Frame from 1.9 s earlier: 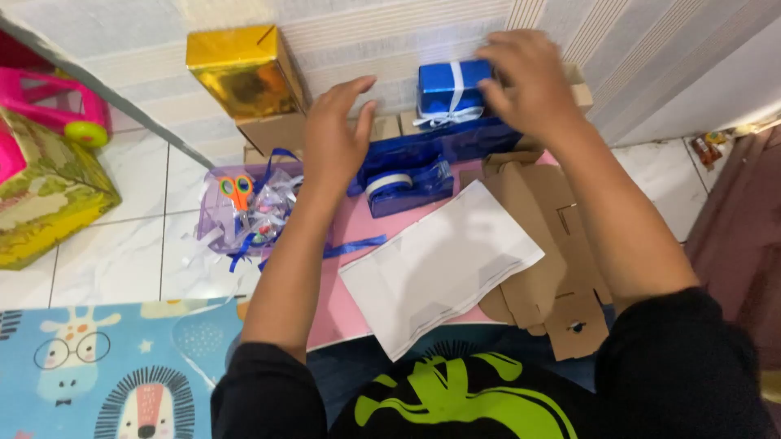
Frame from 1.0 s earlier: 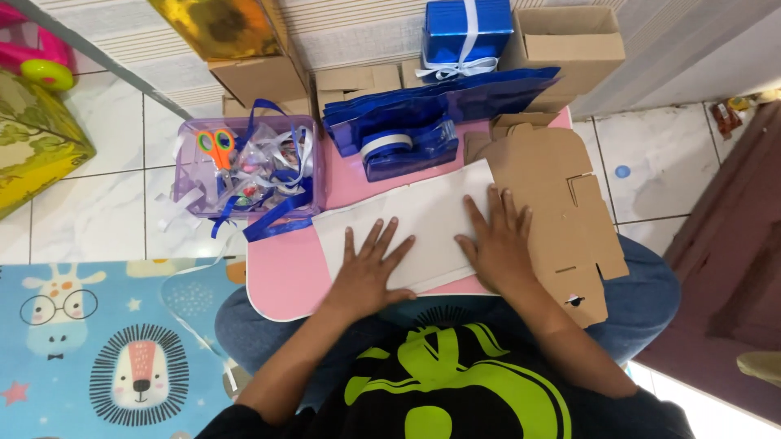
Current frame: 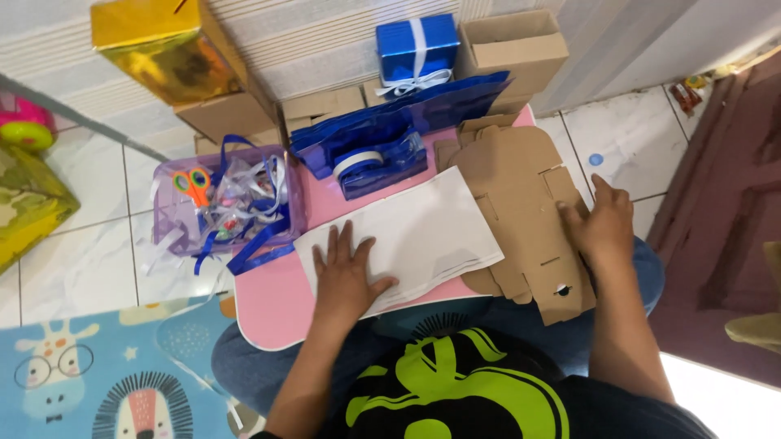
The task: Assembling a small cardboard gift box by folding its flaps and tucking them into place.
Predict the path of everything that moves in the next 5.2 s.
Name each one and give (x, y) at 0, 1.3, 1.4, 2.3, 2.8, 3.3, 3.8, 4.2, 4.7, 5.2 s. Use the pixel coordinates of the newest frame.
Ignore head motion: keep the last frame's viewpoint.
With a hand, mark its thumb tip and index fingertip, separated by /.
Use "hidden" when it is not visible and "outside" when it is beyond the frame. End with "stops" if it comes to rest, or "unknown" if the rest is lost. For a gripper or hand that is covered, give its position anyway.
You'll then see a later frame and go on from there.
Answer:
brown cardboard box blank: (527, 213) (555, 207) (568, 197) (388, 247) (400, 242) (405, 244) (404, 244) (402, 244) stops
left hand: (394, 284)/(372, 241) (438, 280)/(437, 242) (436, 281)/(438, 244) (398, 273)/(384, 230) (395, 262)/(374, 220) (387, 265)/(360, 221) (375, 263)/(339, 221) (374, 263)/(341, 221) (373, 262)/(344, 222) (386, 251)/(388, 230)
right hand: (559, 209)/(594, 178) (615, 194)/(627, 190) (643, 189)/(659, 176) (411, 182)/(402, 153) (390, 251)/(376, 217) (431, 227)/(445, 188) (432, 229)/(425, 208) (401, 234)/(402, 226) (399, 224)/(404, 221) (402, 228)/(403, 230)

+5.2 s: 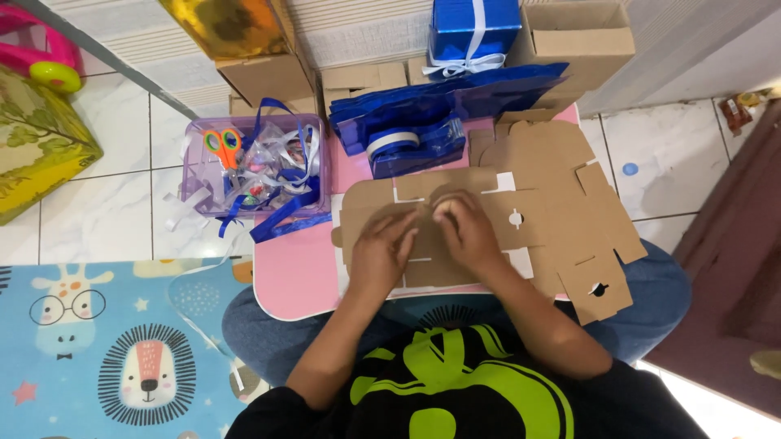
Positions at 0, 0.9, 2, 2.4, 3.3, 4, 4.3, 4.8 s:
left hand: (416, 234)/(420, 213) (424, 247)/(424, 251) (391, 320)/(403, 263) (396, 298)/(402, 257) (416, 289)/(411, 248) (405, 250)/(397, 250) (411, 249)/(399, 236) (414, 252)/(417, 240)
right hand: (436, 212)/(435, 215) (423, 250)/(421, 245) (618, 183)/(635, 152) (466, 287)/(460, 254) (462, 292)/(453, 259) (466, 244)/(462, 233) (457, 236)/(454, 229) (446, 257)/(441, 250)

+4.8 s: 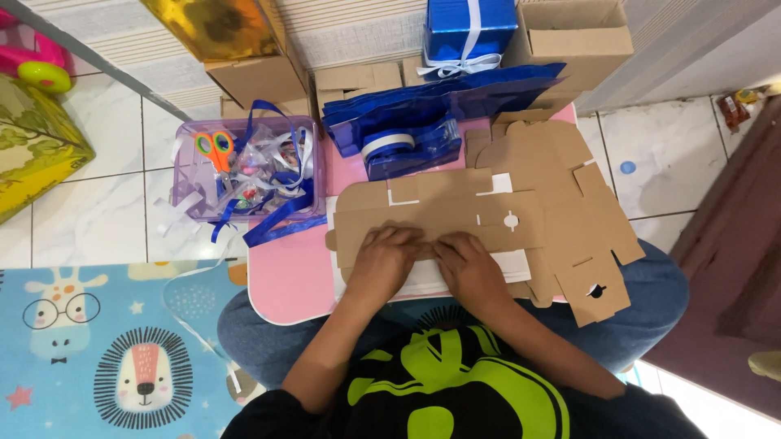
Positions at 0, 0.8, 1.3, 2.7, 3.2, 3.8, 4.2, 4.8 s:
left hand: (412, 251)/(416, 238) (414, 243)/(427, 204) (415, 244)/(408, 179) (420, 245)/(427, 220) (420, 241)/(425, 227) (418, 245)/(425, 229) (377, 299)/(388, 251) (364, 289)/(374, 252)
right hand: (445, 255)/(440, 248) (456, 246)/(449, 192) (459, 244)/(450, 170) (455, 245)/(450, 216) (450, 247)/(437, 228) (456, 246)/(459, 210) (450, 249)/(449, 217) (443, 254)/(448, 217)

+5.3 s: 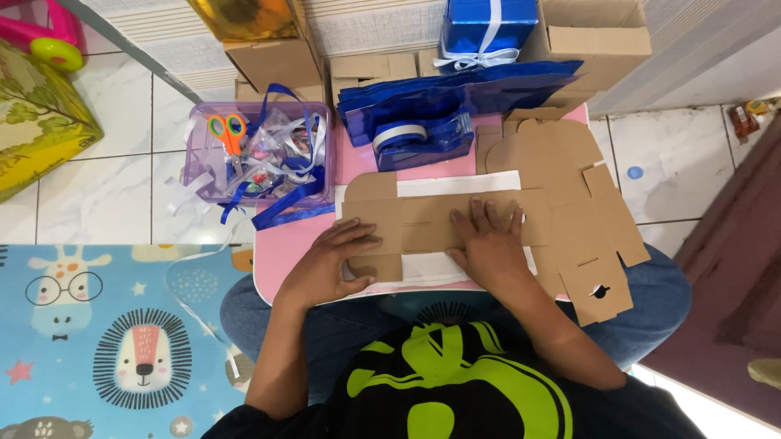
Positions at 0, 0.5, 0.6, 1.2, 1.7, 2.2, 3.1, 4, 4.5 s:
left hand: (371, 283)/(379, 246) (371, 284)/(378, 247) (371, 279)/(377, 246) (371, 235)/(375, 230) (374, 233)/(376, 230) (363, 236)/(372, 233) (366, 201)/(372, 167) (371, 238)/(375, 219) (372, 238)/(373, 223)
right hand: (454, 252)/(455, 214) (454, 252)/(456, 214) (454, 252)/(455, 215) (453, 253)/(455, 216) (403, 262)/(401, 219) (394, 265)/(380, 246) stops

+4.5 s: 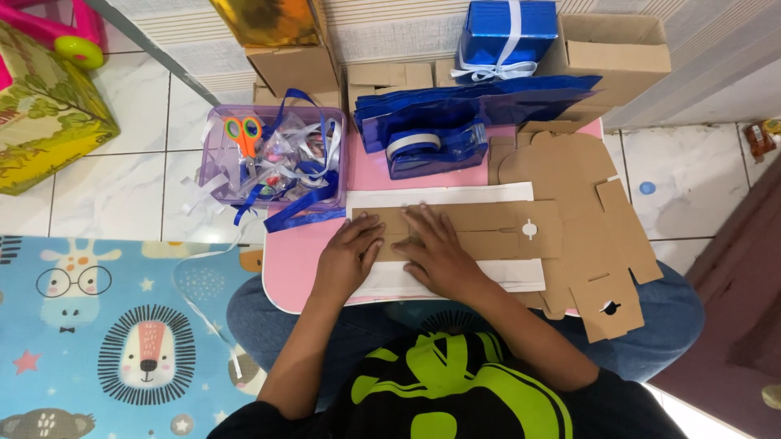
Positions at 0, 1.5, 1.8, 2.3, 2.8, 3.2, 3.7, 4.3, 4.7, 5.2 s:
brown cardboard box blank: (445, 232) (454, 231) (462, 233) (461, 230) (464, 228) (453, 233) (448, 233) (446, 231) (445, 231) (452, 232)
left hand: (381, 243)/(384, 227) (448, 249)/(441, 211) (461, 256)/(457, 214) (480, 246)/(483, 207) (490, 251)/(512, 218) (486, 251)/(513, 221) (483, 250)/(508, 209) (487, 250)/(503, 214) (494, 246)/(505, 212) (497, 233)/(494, 216)
right hand: (406, 267)/(394, 248) (438, 230)/(435, 196) (490, 218)/(495, 189) (566, 215)/(584, 184) (573, 212)/(595, 180) (531, 226)/(552, 191) (521, 229)/(533, 195) (508, 238)/(514, 203) (509, 237)/(516, 198) (541, 228)/(550, 192)

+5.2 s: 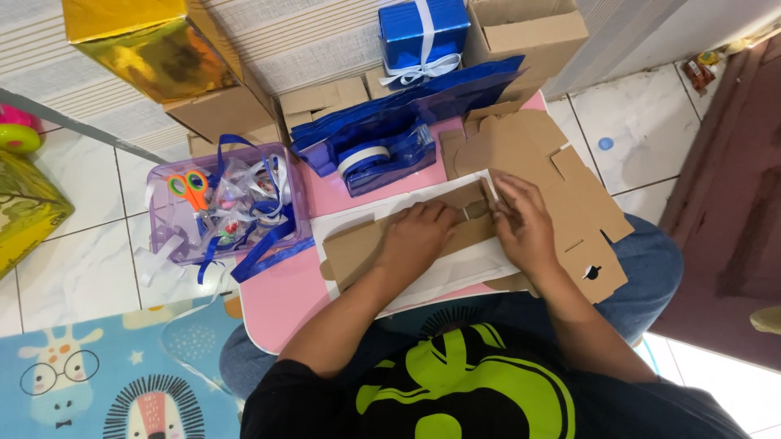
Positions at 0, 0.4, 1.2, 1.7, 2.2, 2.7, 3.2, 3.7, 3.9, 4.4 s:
brown cardboard box blank: (412, 235) (425, 226) (430, 220) (430, 221) (419, 225) (420, 224) (411, 227) (389, 227) (389, 228) (421, 222)
left hand: (456, 227)/(450, 211) (409, 206)/(420, 201) (418, 210)/(421, 206) (433, 246)/(432, 203) (436, 247)/(437, 203) (435, 246)/(438, 204) (435, 244)/(446, 211) (427, 241)/(423, 192) (420, 235)/(418, 193) (421, 232)/(422, 195)
right hand: (497, 214)/(495, 177) (524, 202)/(520, 171) (449, 248)/(446, 243) (511, 206)/(533, 167) (477, 228)/(470, 209) (473, 236)/(475, 176) (469, 232)/(455, 186) (446, 240)/(444, 211) (439, 247)/(430, 220) (494, 221)/(481, 213)

